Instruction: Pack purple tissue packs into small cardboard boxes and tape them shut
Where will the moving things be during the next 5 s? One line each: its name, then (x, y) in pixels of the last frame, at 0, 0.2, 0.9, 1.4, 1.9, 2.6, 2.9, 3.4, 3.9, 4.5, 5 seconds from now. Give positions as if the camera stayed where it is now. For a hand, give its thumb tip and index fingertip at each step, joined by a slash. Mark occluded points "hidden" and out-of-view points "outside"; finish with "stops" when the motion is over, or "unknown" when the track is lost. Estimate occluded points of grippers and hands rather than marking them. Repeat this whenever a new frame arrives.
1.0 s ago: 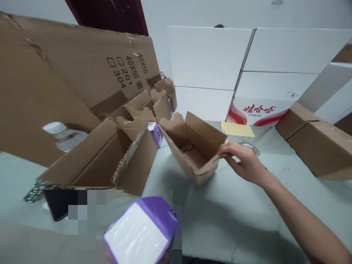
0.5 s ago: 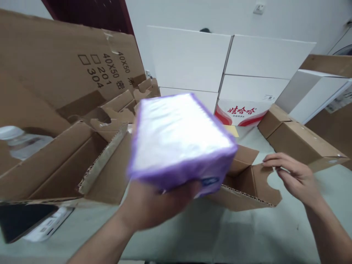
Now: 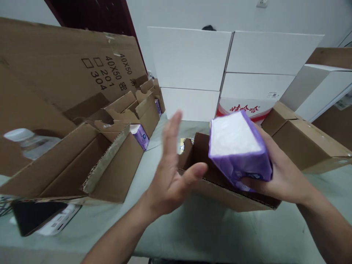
small cardboard box: (220, 183) (220, 183) (214, 183) (216, 184) (210, 184) (209, 185) (211, 182) (209, 189) stops
purple tissue pack: (239, 149) (225, 166) (214, 185) hidden hidden hidden hidden hidden hidden hidden hidden
clear tape roll: (233, 147) (233, 147) (233, 147) (233, 147) (233, 147) (233, 145) (238, 143) (227, 172) (214, 204) stops
left hand: (207, 164)/(189, 118) (176, 173)/(166, 150) (177, 196)/(181, 195) (179, 180)/(187, 166) (174, 186)/(188, 170) (193, 200)/(214, 179) (198, 195)/(212, 178) (204, 183)/(203, 153) (203, 174)/(204, 187) (202, 177)/(203, 189) (201, 177)/(205, 185)
right hand: (235, 173)/(243, 121) (235, 182)/(230, 144) (238, 169)/(236, 156) (250, 189)/(239, 176) (255, 182)/(240, 172) (234, 147)/(237, 150) (255, 140)/(251, 153) (243, 184)/(230, 170) (238, 203)/(225, 184) (236, 203)/(230, 196) (232, 203)/(234, 208)

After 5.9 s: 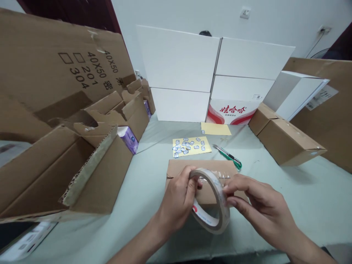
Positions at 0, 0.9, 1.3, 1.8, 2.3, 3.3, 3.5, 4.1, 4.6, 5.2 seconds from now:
clear tape roll: (209, 200) (209, 202) (210, 201) (211, 201) (212, 200) (216, 181) (214, 184) (232, 179) (222, 180) (208, 176)
left hand: (196, 174)/(201, 175) (195, 176)/(200, 175) (195, 176)/(200, 176) (195, 177)/(199, 182) (196, 178)/(200, 183) (206, 168)/(207, 173) (204, 172)/(201, 180) (192, 167)/(192, 173) (189, 171)/(189, 175) (197, 182)/(199, 178)
right hand: (227, 198)/(224, 197) (228, 197)/(226, 202) (228, 197)/(224, 194) (231, 194)/(225, 189) (233, 197)/(233, 205) (223, 185)/(224, 194) (219, 190)/(219, 198) (238, 183)/(236, 172) (236, 183)/(221, 172) (205, 173)/(198, 177)

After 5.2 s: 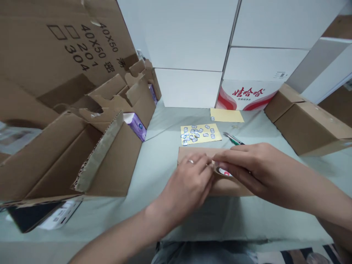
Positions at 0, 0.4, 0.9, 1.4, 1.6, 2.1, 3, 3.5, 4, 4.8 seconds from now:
small cardboard box: (217, 175) (217, 175) (217, 175) (217, 175) (217, 175) (217, 175) (217, 175) (209, 167) (199, 176) (197, 174)
clear tape roll: (227, 169) (244, 163) (249, 167) (250, 168) (251, 169) (242, 170) (226, 129) (236, 134) (246, 138) (246, 138)
green utility knife: (234, 139) (234, 139) (238, 142) (233, 138) (227, 139) (229, 139) (264, 145) stops
small blue-and-white sticker: (212, 131) (212, 131) (212, 131) (212, 131) (212, 131) (212, 131) (212, 131) (212, 131) (211, 128) (224, 170)
left hand: (210, 172)/(212, 168) (225, 182)/(223, 162) (229, 166)/(237, 158) (235, 165)/(237, 158) (234, 163)/(235, 158) (223, 154)/(224, 156) (226, 135)/(219, 123) (190, 187)/(218, 140) (167, 194)/(193, 138) (170, 195)/(193, 137)
right hand: (223, 166)/(213, 169) (261, 163)/(241, 155) (244, 147)/(244, 145) (242, 137)/(230, 131) (233, 138)/(219, 138) (237, 141)/(223, 143) (229, 122)/(226, 120) (226, 129)/(226, 125) (207, 130)/(208, 127) (226, 166)/(229, 170)

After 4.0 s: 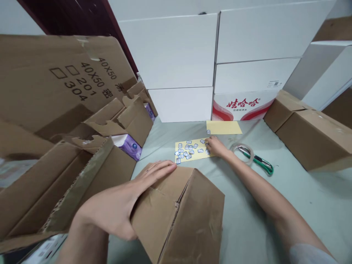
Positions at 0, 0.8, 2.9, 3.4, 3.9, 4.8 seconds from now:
small cardboard box with torn flap: (61, 187) (61, 187) (61, 187) (61, 187) (200, 200) (210, 180)
purple tissue pack: (128, 146) (128, 146) (128, 146) (128, 146) (128, 146) (109, 152)
small blue-and-white sticker: (207, 142) (196, 214) hidden hidden hidden hidden
left hand: (145, 234)/(173, 167) (146, 236)/(173, 166) (113, 263)/outside (79, 218)/(68, 225) (145, 234)/(151, 230) (117, 150)/(108, 145)
right hand: (204, 146)/(204, 141) (202, 206)/(203, 212) unknown

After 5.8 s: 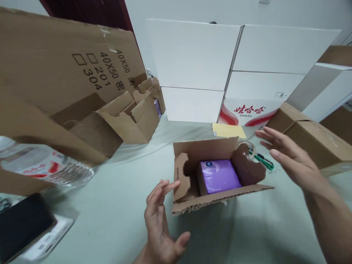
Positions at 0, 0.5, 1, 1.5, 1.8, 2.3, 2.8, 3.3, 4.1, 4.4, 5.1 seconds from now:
clear tape roll: (247, 150) (247, 150) (247, 150) (246, 145) (256, 149) (244, 181) (229, 184) (231, 189) (226, 188) (227, 186) (207, 194)
small cardboard box with torn flap: (217, 178) (220, 187) (224, 201) (222, 201) (221, 195) (227, 198) stops
left hand: (185, 230)/(162, 189) (183, 193)/(185, 185) (183, 194)/(192, 189) (211, 219)/(212, 188) (213, 214)/(215, 184) (221, 183)/(226, 157) (223, 185)/(217, 188) (226, 189)/(219, 190) (228, 196)/(225, 195) (228, 195)/(226, 194) (208, 180)/(202, 180)
right hand: (265, 154)/(256, 133) (243, 166)/(238, 155) (264, 169)/(253, 168) (253, 148)/(251, 151) (274, 149)/(262, 153) (260, 203)/(237, 174) (262, 194)/(254, 180) (258, 183)/(248, 182) (256, 191)/(262, 192) (256, 189)/(263, 191) (236, 187)/(241, 187)

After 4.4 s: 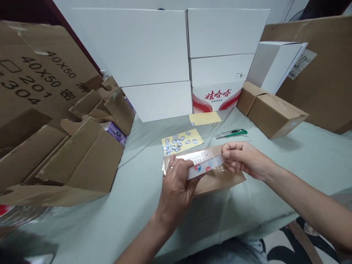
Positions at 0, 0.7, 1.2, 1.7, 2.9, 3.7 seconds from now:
clear tape roll: (196, 164) (179, 176) (177, 168) (179, 160) (172, 170) (181, 164)
left hand: (198, 171)/(197, 171) (177, 163)/(175, 166) (181, 162)/(181, 163) (185, 161)/(182, 168) (162, 174)/(175, 177) (178, 169)/(176, 174)
right hand: (220, 158)/(227, 159) (209, 163)/(214, 162) (211, 159)/(213, 161) (210, 158)/(212, 161) (201, 168)/(205, 168) (208, 160)/(211, 164)

